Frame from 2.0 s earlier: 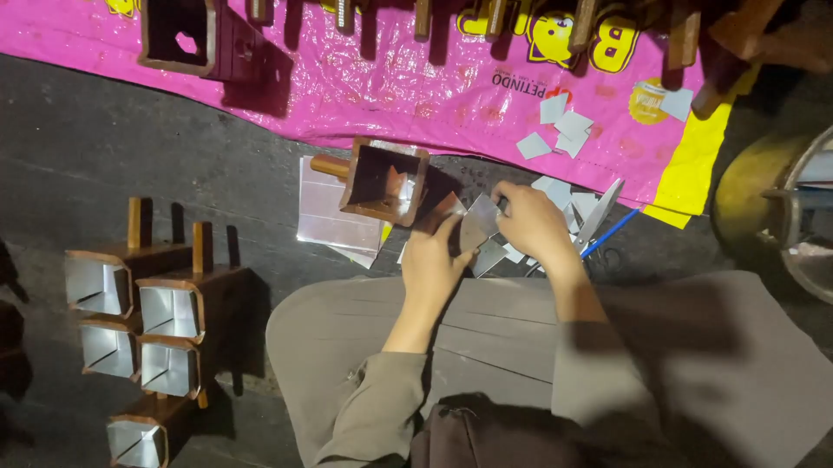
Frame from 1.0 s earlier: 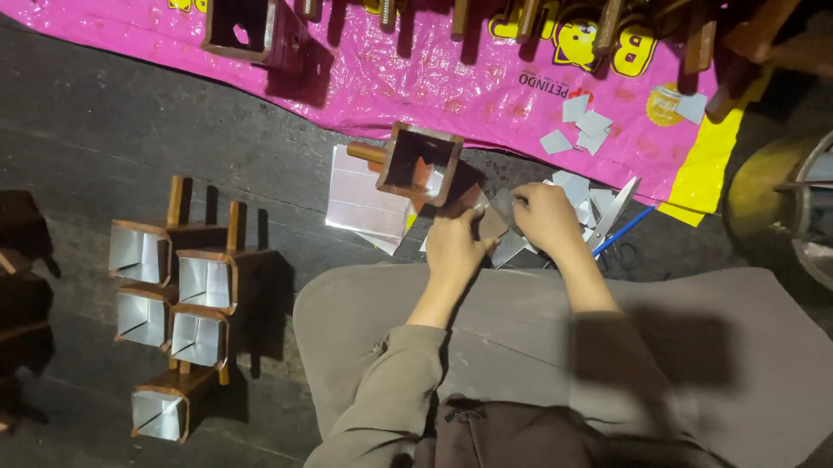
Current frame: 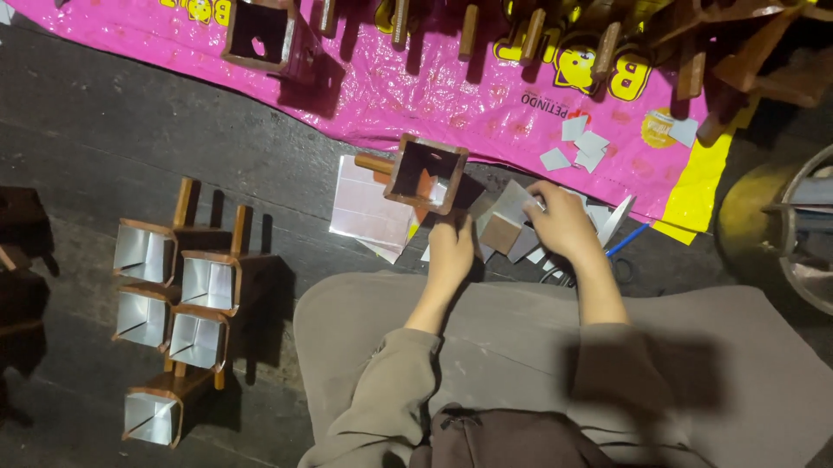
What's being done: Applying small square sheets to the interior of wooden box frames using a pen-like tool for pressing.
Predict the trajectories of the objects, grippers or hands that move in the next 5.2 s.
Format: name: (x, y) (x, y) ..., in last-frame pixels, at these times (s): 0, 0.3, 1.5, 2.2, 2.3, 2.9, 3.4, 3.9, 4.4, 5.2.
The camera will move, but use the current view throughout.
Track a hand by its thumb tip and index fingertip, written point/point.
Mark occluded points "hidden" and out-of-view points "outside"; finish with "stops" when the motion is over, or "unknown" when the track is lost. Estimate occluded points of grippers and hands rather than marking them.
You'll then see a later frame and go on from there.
small brown square template: (500, 234) (492, 238) (499, 230) (496, 229) (498, 226) (503, 225) (506, 218) stops
left hand: (466, 217)/(463, 210) (490, 253)/(475, 220) (493, 253)/(488, 223) (494, 254)/(488, 223) (496, 253)/(489, 222) (490, 230)/(479, 221) (494, 236)/(468, 215) (505, 247)/(496, 214) (510, 242)/(499, 211) (513, 240)/(498, 209)
right hand: (525, 206)/(525, 193) (526, 215)/(522, 199) (528, 220)/(527, 212) (524, 218)/(518, 210) (525, 213)/(520, 205) (516, 198)/(512, 194) (544, 195)/(540, 182) (537, 201)/(531, 187) stops

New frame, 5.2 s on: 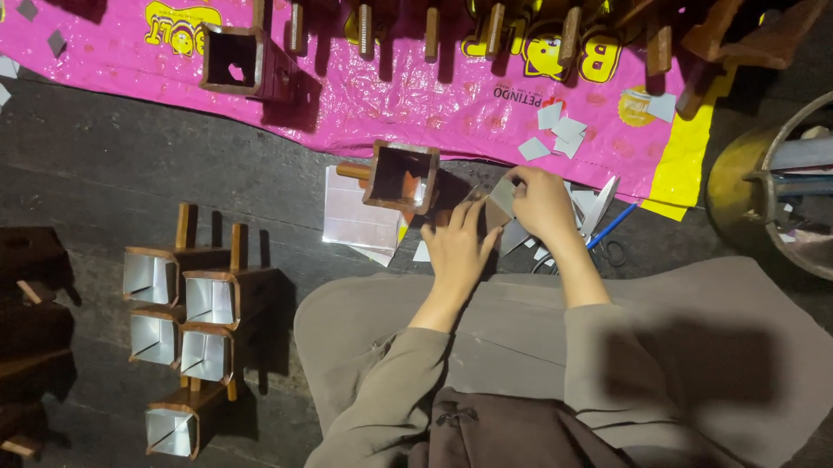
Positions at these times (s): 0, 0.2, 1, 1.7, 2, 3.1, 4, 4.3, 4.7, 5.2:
folded metal liner: (504, 211) (501, 208) (502, 216) (505, 210) (505, 210) (503, 208) (501, 196) (500, 187) (506, 178) (412, 183)
left hand: (499, 232)/(481, 203) (498, 231)/(482, 204) (494, 228)/(473, 202) (486, 240)/(483, 202) (490, 237)/(483, 203) (492, 229)/(483, 199) (486, 219)/(497, 200) (480, 215)/(465, 184) (479, 215)/(478, 196) (367, 180)/(367, 165)
right hand: (522, 188)/(507, 179) (517, 193)/(505, 183) (517, 197)/(520, 189) (525, 193)/(519, 183) (523, 192)/(517, 186) (520, 187)/(515, 183) (523, 179)/(518, 171) (531, 182)/(534, 159) (534, 157)/(553, 155) (459, 203)/(456, 166)

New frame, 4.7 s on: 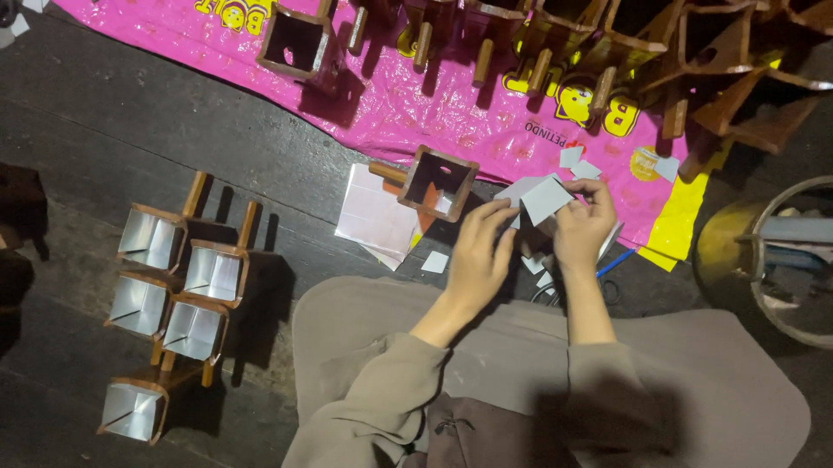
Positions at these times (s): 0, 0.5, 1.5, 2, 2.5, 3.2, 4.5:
folded metal liner: (534, 200) (451, 188) (437, 180) (441, 179) (444, 178) (443, 183) (202, 454)
wooden box frame with peg: (437, 185) (437, 185) (436, 182) (441, 183) (443, 182) (443, 183) (226, 420)
left hand: (511, 228)/(515, 210) (412, 176)/(414, 162) (410, 175)/(400, 148) (414, 178)/(406, 156) (415, 178)/(414, 161) (421, 180)/(419, 169) outside/(159, 428)
right hand: (556, 188)/(574, 188) (489, 215)/(492, 180) (462, 235)/(464, 197) (470, 226)/(461, 196) (479, 227)/(462, 193) (475, 230)/(458, 196) (533, 256)/(535, 234)

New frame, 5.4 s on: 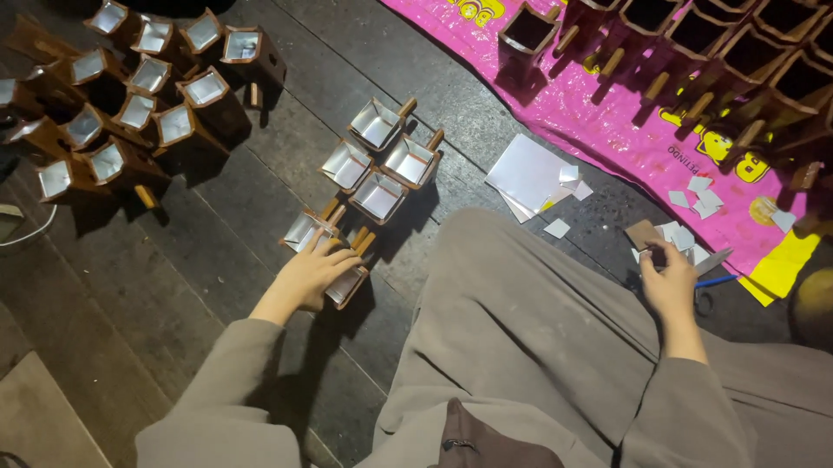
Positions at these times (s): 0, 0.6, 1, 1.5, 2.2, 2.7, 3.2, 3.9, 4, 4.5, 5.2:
folded metal liner: (344, 285) (348, 278) (345, 274) hidden hidden hidden hidden (338, 264) stops
wooden box frame with peg: (345, 282) (350, 276) (346, 272) hidden hidden hidden (341, 262) stops
wooden box frame with peg: (527, 36) (527, 36) (527, 36) (527, 36) (505, 40) (528, 72) (604, 218) (607, 211) stops
blue pen: (716, 281) (716, 281) (716, 281) (716, 281) (716, 281) (716, 281) (716, 281) (716, 281) (716, 281) (716, 281) (729, 262)
square metal sheet: (527, 173) (527, 173) (527, 173) (527, 173) (527, 173) (527, 173) (527, 173) (540, 163) stops
left hand: (317, 294)/(361, 261) (322, 296)/(363, 254) (323, 283)/(354, 244) (476, 178)/(482, 149) (522, 76)/(514, 42) (508, 94)/(523, 93) (589, 212)/(592, 216) (543, 185)/(505, 147) (532, 193)/(510, 144) (531, 196)/(511, 137) (513, 150)/(513, 154)
right hand: (649, 254)/(647, 243) (634, 260)/(633, 247) (647, 258)/(658, 247) (620, 266)/(679, 263) (613, 266)/(672, 258) (624, 261)/(681, 258) (631, 259)/(689, 256) (638, 255)/(697, 253) (638, 257)/(695, 254) (629, 259)/(691, 254) (685, 265)/(699, 262)

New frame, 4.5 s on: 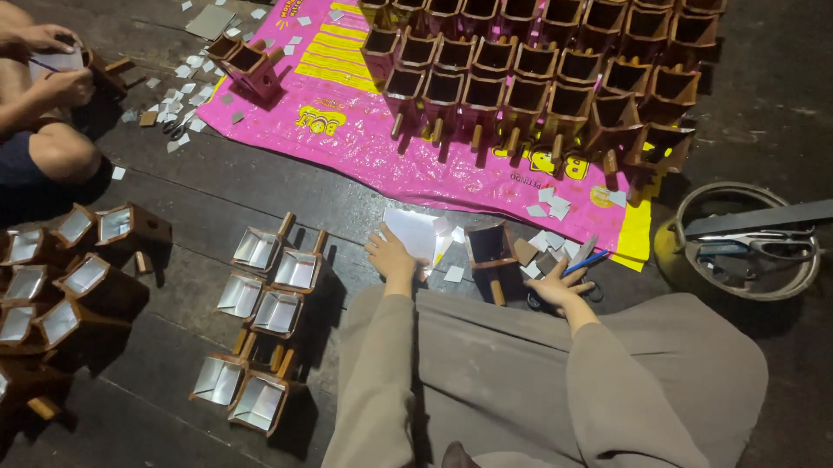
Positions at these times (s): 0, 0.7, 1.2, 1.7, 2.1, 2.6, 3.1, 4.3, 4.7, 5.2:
blue pen: (586, 263) (589, 257) (568, 232) (563, 233) (560, 234) (559, 234) (565, 237) (536, 221) (534, 227) (537, 220)
square metal sheet: (410, 235) (405, 241) (413, 237) (416, 233) (417, 236) (414, 240) (416, 232) (499, 269) stops
left hand: (420, 263)/(380, 223) (377, 238)/(378, 241) (409, 254)/(383, 237) (439, 254)/(393, 220) (428, 254)/(395, 229) (428, 260)/(388, 245) (385, 233)/(383, 233) (472, 259)/(468, 252) (468, 248)/(466, 245) (470, 252)/(462, 242)
right hand: (524, 283)/(569, 258) (567, 270)/(577, 262) (561, 255)/(560, 245) (555, 256)/(556, 247) (553, 256)/(553, 249) (553, 257)/(553, 249) (561, 259)/(561, 244) (523, 244)/(526, 234) (522, 251)/(525, 239) (525, 247)/(528, 232)

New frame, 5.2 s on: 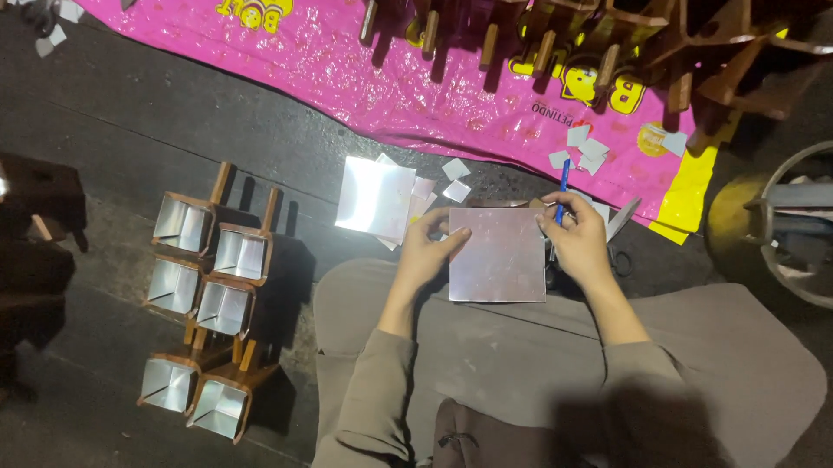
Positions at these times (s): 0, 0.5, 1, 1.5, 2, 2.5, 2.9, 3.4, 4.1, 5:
blue pen: (562, 190) (561, 191) (607, 182) (583, 193) (578, 195) (574, 193) (574, 191) (578, 184) (580, 183) (559, 189)
square metal sheet: (497, 255) (494, 253) (503, 214) (347, 137) (323, 153) (326, 143) stops
square metal sheet: (376, 198) (376, 198) (376, 198) (376, 198) (376, 198) (376, 198) (389, 208) (399, 207) (372, 175) (372, 183)
square metal sheet: hidden hidden hidden hidden hidden hidden hidden hidden (416, 180) (486, 261)
left hand: (466, 231)/(457, 213) (463, 235)/(460, 215) (467, 238)/(456, 208) (345, 167)/(327, 158) (317, 178)/(311, 185) (343, 186)/(300, 178) (393, 209)/(334, 192) (385, 203)/(372, 193) (342, 189)/(330, 172) (453, 267)/(454, 244)
right hand: (539, 221)/(547, 200) (543, 219)/(551, 199) (569, 204)/(594, 197) (567, 206)/(575, 198) (561, 207)/(566, 197) (555, 208)/(560, 197) (557, 207)/(560, 197) (557, 208)/(560, 196) (558, 209)/(561, 197) (543, 213)/(542, 207)

